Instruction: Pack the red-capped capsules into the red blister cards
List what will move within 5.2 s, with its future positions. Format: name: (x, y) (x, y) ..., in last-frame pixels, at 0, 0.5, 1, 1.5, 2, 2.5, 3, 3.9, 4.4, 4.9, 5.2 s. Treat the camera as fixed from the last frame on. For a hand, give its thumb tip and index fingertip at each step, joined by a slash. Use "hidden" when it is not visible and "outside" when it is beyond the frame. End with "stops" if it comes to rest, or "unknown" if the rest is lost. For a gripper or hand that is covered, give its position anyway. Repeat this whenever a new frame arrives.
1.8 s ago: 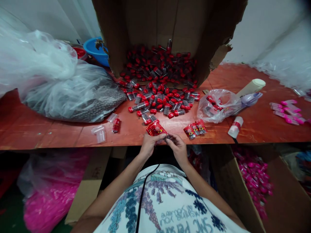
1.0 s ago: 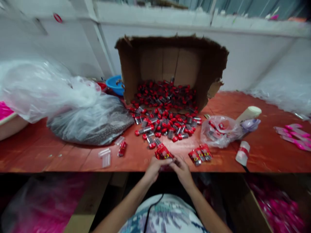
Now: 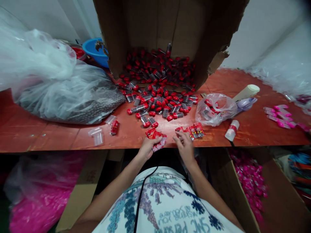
bunch of red blister cards: (155, 137) (137, 139) (138, 139) (139, 137) (140, 135) (140, 135) (142, 134) (142, 138) stops
red-capped clear capsule: (153, 122) (153, 122) (155, 138) (156, 137) (155, 140) (155, 140) (154, 144) (159, 140) (160, 138) stops
left hand: (163, 138)/(160, 134) (147, 137)/(145, 134) (144, 134)/(143, 134) (146, 133)/(145, 133) (150, 135)/(147, 134) (150, 134)/(147, 133) (152, 136)/(148, 135) (150, 136)/(148, 135) (153, 136)/(152, 135) stops
right hand: (175, 138)/(176, 132) (155, 131)/(150, 126) (158, 138)/(153, 134) (159, 140)/(157, 135) (159, 143)/(156, 138) (160, 144)/(157, 138) (158, 145)/(154, 141) (164, 144)/(162, 139) (164, 141)/(163, 137) stops

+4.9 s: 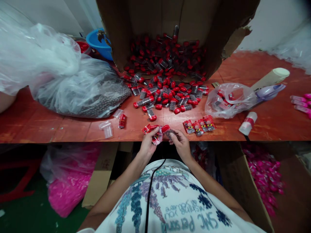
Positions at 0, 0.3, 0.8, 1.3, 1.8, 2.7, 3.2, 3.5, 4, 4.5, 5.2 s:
bunch of red blister cards: (151, 131) (150, 131) (149, 131) (149, 130) (151, 129) (151, 128) (154, 128) (153, 129) (153, 130) (156, 129) (157, 128)
left hand: (159, 128)/(158, 127) (159, 128)/(157, 127) (159, 128)/(157, 127) (159, 127)/(156, 127) (162, 128)/(160, 127) (162, 130)/(158, 126) (166, 133)/(162, 127) (159, 126)/(158, 127) (161, 128)/(159, 129) (167, 136)/(164, 133) (169, 132)/(166, 132)

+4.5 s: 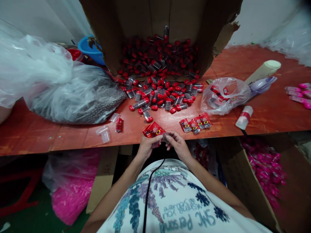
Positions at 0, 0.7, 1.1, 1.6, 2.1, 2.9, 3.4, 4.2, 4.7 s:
bunch of red blister cards: (151, 131) (152, 130) (150, 130) (158, 132) (156, 133) (132, 135) (134, 131) (141, 130) (143, 129)
red-capped clear capsule: (161, 134) (162, 133) (164, 133) (167, 133) (204, 116) (197, 114) stops
red-capped clear capsule: (148, 116) (148, 116) (148, 116) (148, 116) (148, 116) (147, 124) (154, 130) (156, 133) (159, 133)
left hand: (162, 136)/(159, 134) (164, 133)/(162, 133) (162, 133)/(159, 132) (169, 136)/(166, 134) (163, 134)/(161, 126) (137, 131)/(135, 129) (144, 130)/(141, 127) (153, 134)/(148, 125) (156, 134)/(152, 127)
right hand: (167, 137)/(166, 134) (168, 136)/(169, 131) (166, 139)/(166, 130) (169, 138)/(168, 131) (194, 124)/(196, 117) (149, 124)/(144, 123) (153, 134)/(153, 129) (156, 137)/(157, 132) (159, 137)/(159, 133)

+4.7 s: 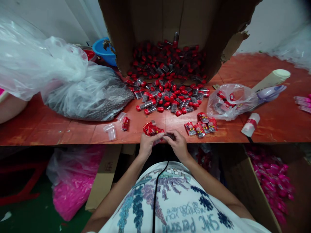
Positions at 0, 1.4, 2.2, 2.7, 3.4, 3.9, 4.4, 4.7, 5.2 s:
bunch of red blister cards: (151, 129) (155, 128) (158, 131) (151, 129) (147, 128) (148, 127) stops
red-capped clear capsule: (166, 134) (166, 132) (194, 117) stops
red-capped clear capsule: (174, 107) (174, 107) (174, 107) (174, 107) (167, 122) (166, 130) (167, 130) (169, 130) (167, 134)
left hand: (163, 134)/(159, 128) (169, 134)/(166, 128) (166, 130)/(163, 125) (161, 128)/(155, 122) (153, 124)/(151, 123) (158, 125)/(155, 124) (159, 126)/(155, 124) (159, 126)/(156, 124) (161, 127)/(157, 126)
right hand: (165, 137)/(166, 133) (168, 139)/(169, 126) (179, 129)/(181, 122) (166, 126)/(160, 122) (169, 126)/(169, 117) (170, 136)/(166, 126) (171, 136)/(168, 127) (173, 137)/(171, 127) (172, 139)/(169, 130)

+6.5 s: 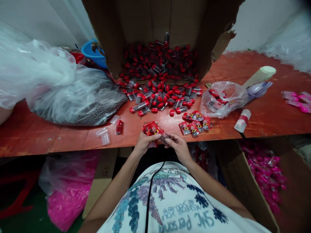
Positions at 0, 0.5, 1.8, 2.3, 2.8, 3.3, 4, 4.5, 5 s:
bunch of red blister cards: (151, 129) (150, 130) (156, 131) (158, 132) (156, 133) (152, 133) (147, 132) stops
red-capped clear capsule: (161, 134) (163, 135) (165, 134) (169, 133) (169, 133) hidden hidden hidden hidden
red-capped clear capsule: (181, 110) (181, 110) (181, 110) (181, 110) (181, 110) (181, 110) (171, 119) (164, 133) (166, 132)
left hand: (162, 136)/(158, 127) (161, 133)/(158, 132) (166, 137)/(163, 135) (167, 135)/(165, 134) (163, 131)/(161, 128) (157, 130)/(155, 129) (152, 128)/(150, 128) (152, 127)/(152, 128) (154, 127)/(153, 129)
right hand: (167, 140)/(165, 133) (168, 140)/(166, 134) (169, 140)/(172, 131) (172, 137)/(171, 130) (169, 133)/(167, 129) (174, 121)/(169, 117) (173, 123)/(170, 116) (166, 136)/(163, 129) (166, 135)/(165, 127)

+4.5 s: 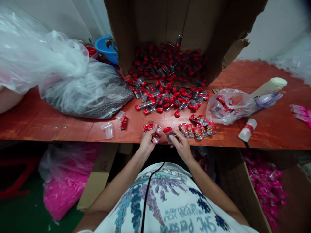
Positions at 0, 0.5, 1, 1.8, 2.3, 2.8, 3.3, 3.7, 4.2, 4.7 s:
bunch of red blister cards: (152, 130) (153, 130) (151, 129) (154, 127) (157, 127) stops
left hand: (158, 125)/(157, 127) (160, 126)/(158, 128) (161, 128)/(158, 129) (167, 133)/(162, 127) (168, 134)/(165, 129) (167, 134)/(164, 130) (168, 133)/(164, 130) (169, 133)/(165, 129) (167, 132)/(164, 129) (169, 134)/(164, 134)

